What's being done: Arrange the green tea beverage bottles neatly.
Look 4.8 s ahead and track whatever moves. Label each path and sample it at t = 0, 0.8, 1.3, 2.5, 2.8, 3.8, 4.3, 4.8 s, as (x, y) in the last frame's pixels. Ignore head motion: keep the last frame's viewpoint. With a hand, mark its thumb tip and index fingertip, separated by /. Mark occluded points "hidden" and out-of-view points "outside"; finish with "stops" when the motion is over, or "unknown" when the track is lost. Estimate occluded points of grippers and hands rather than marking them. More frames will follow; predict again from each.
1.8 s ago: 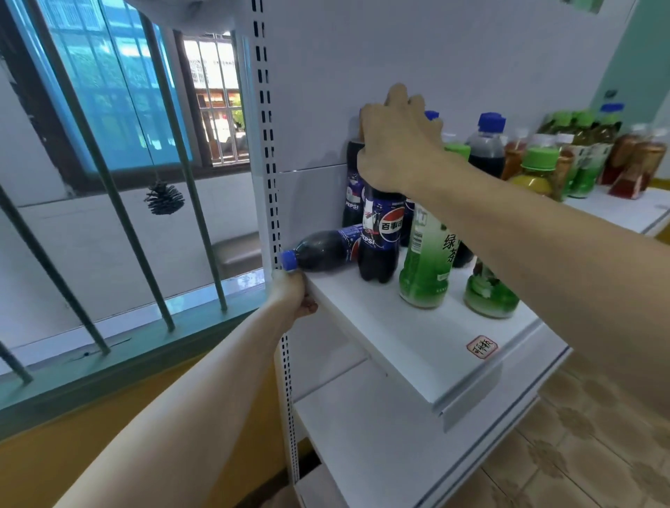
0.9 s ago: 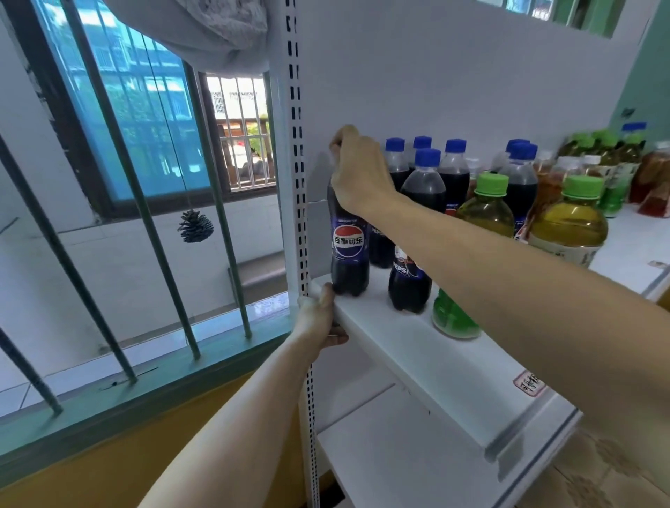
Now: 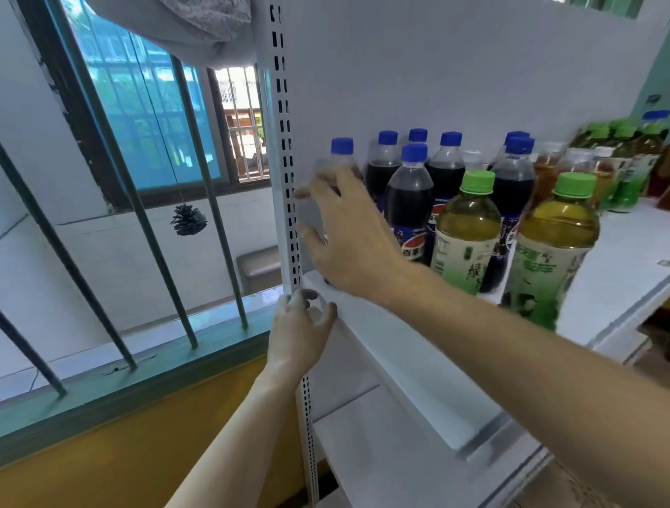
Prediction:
green tea bottle: (550, 255) (550, 255) (550, 255) (647, 214) outside (669, 173) outside outside
left hand: (332, 299)/(317, 292) (436, 390)/(405, 344) (430, 383)/(397, 339) (637, 267)/(600, 235) (652, 234)/(625, 205) (669, 210)/(639, 206) outside outside
right hand: (302, 222)/(300, 187) (569, 396)/(549, 379) (572, 339)/(588, 300) outside/(654, 165) outside outside outside outside

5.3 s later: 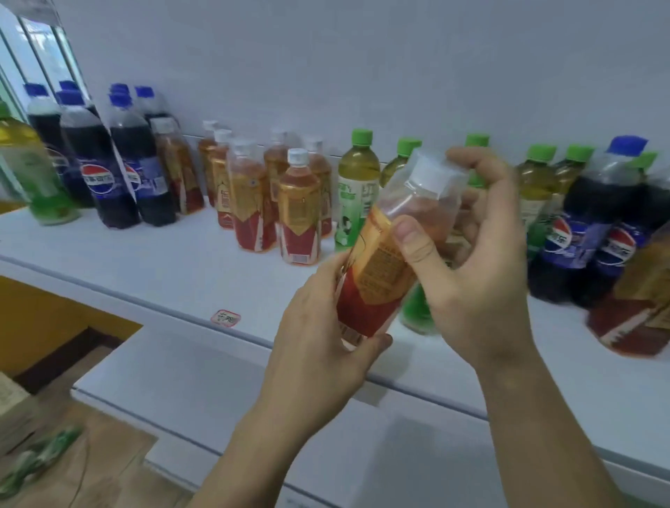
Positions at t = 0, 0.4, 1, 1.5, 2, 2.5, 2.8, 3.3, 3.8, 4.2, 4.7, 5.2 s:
amber energy drink bottle: (393, 251) (279, 221) stops
amber energy drink bottle: (639, 299) (639, 299) (639, 299) (639, 299) outside (543, 277) (325, 237) (216, 210) (221, 207) stops
Pepsi cola bottle: (626, 246) (626, 246) (626, 246) (626, 246) (626, 246) (626, 246) (626, 246) (626, 246) (626, 246) (626, 246) (626, 246) outside
left hand: (394, 338)/(361, 253) (295, 278)/(269, 234) (289, 301)/(279, 270) (583, 424)/(568, 379) (642, 386)/(588, 302) (517, 351)/(493, 268) (302, 306)/(277, 237) (228, 267)/(212, 223) (218, 263)/(197, 234) (384, 337)/(391, 322) (590, 371)/(580, 340) (579, 351)/(576, 318)
right hand: (399, 217)/(449, 159) (259, 198)/(281, 153) (319, 244)/(327, 222) outside outside (644, 241)/outside (337, 220)/(381, 150) (176, 182)/(193, 135) (220, 192)/(216, 156) (445, 248)/(454, 226) outside outside

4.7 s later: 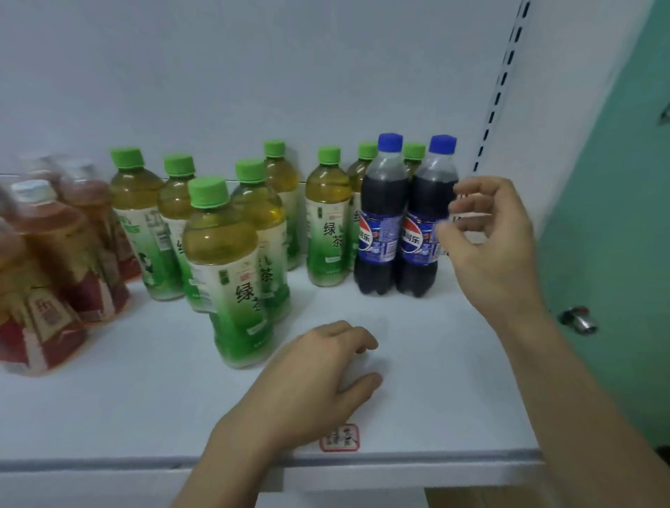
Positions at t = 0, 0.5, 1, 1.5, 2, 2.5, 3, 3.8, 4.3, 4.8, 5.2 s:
green tea bottle: outside outside outside outside outside outside outside outside outside (142, 288) (170, 271)
Pepsi cola bottle: (426, 218) (438, 221) (354, 291) outside outside outside outside stops
left hand: (381, 373)/(380, 339) (384, 348)/(382, 314) (328, 414)/(292, 302) outside outside outside outside outside outside (173, 362)/(161, 325) (197, 340)/(188, 323)
right hand: (440, 222)/(458, 190) (427, 193)/(450, 175) (405, 223)/(397, 198) outside outside outside outside outside unknown

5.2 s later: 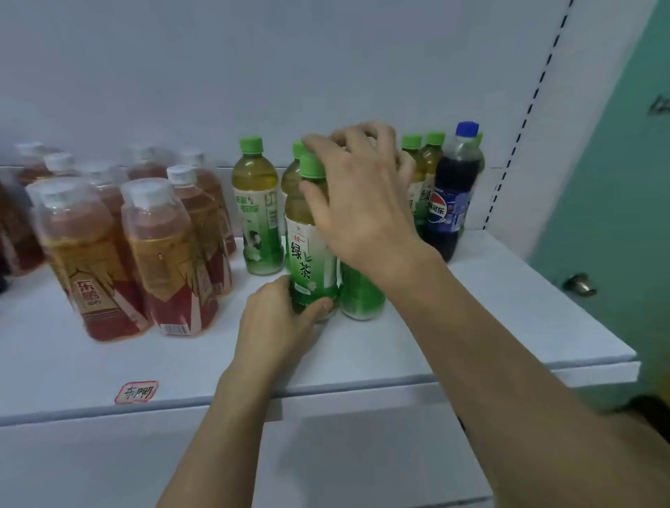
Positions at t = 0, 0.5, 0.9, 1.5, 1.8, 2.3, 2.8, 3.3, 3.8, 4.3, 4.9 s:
Pepsi cola bottle: (451, 194) (451, 192) (480, 234) (322, 333) (44, 353) outside outside outside hidden hidden hidden
left hand: (328, 298)/(310, 287) (311, 305)/(301, 310) (413, 338)/(394, 305) (266, 400)/(220, 345) (27, 425)/outside outside outside outside (364, 349)/(369, 322) (467, 314)/(457, 300) (469, 276)/(453, 273)
right hand: (303, 175)/(303, 140) (427, 189)/(471, 162) (470, 223)/(510, 191) (401, 270)/(365, 277) (97, 273)/(110, 275) outside outside (92, 321)/(69, 310) (449, 350)/(446, 325) (533, 318)/(525, 302) (507, 283)/(499, 273)

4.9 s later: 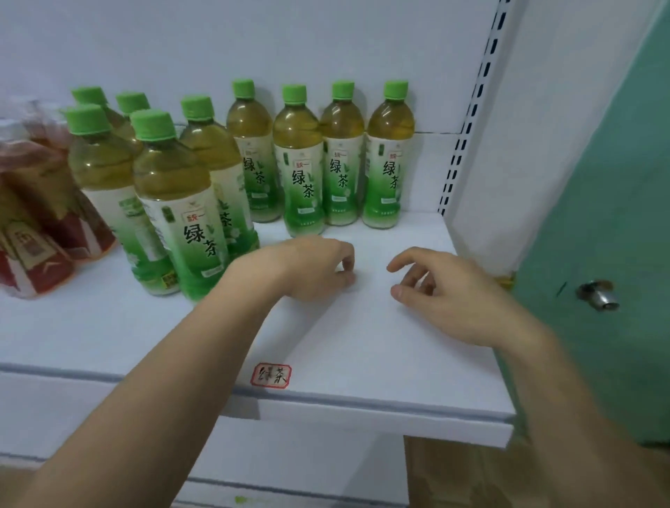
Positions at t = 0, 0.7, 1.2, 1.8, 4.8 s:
green tea bottle: (387, 157) (387, 157) (384, 155) (370, 154) (418, 143)
green tea bottle: (254, 152) (254, 152) (254, 152) (254, 152) (284, 150)
left hand: (356, 271)/(351, 265) (374, 223)/(367, 231) (371, 226)/(364, 228) (363, 219)/(349, 230) (380, 253)/(377, 252)
right hand: (390, 287)/(386, 273) (430, 88)/(421, 60) (375, 93)/(369, 95) (356, 94)/(350, 92) (261, 94)/(272, 82)

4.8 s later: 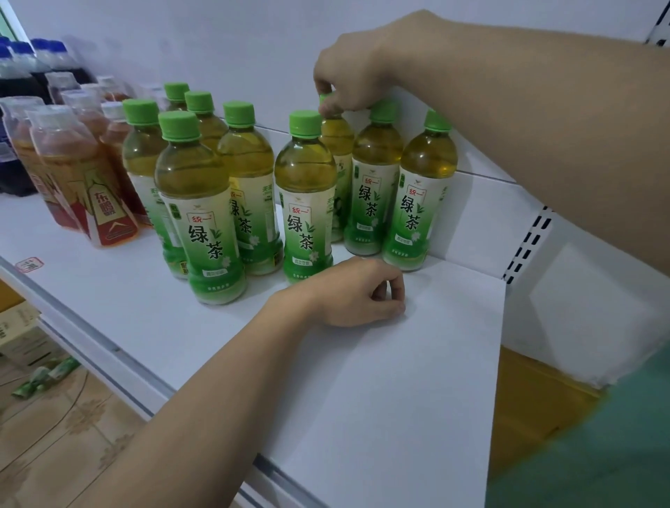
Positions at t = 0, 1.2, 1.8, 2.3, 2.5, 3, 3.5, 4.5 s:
green tea bottle: (201, 209) (201, 209) (201, 209) (201, 209) (201, 209) (201, 209) (201, 209) (279, 188)
green tea bottle: (306, 199) (306, 199) (306, 199) (342, 189) (375, 201) (399, 214) (411, 213) (419, 221)
left hand: (400, 305)/(398, 303) (399, 304)/(400, 300) (398, 305)/(398, 301) (396, 333)/(365, 320) (355, 307)/(329, 258) (397, 305)/(375, 252) (399, 304)/(377, 245) (256, 308)/(251, 310)
right hand: (322, 108)/(340, 97) (317, 122)/(312, 117) (305, 71)/(304, 80) (337, 125)/(333, 121) (370, 122)/(364, 119) (394, 139)/(391, 135) (386, 130)/(382, 115) (260, 81)/(265, 83)

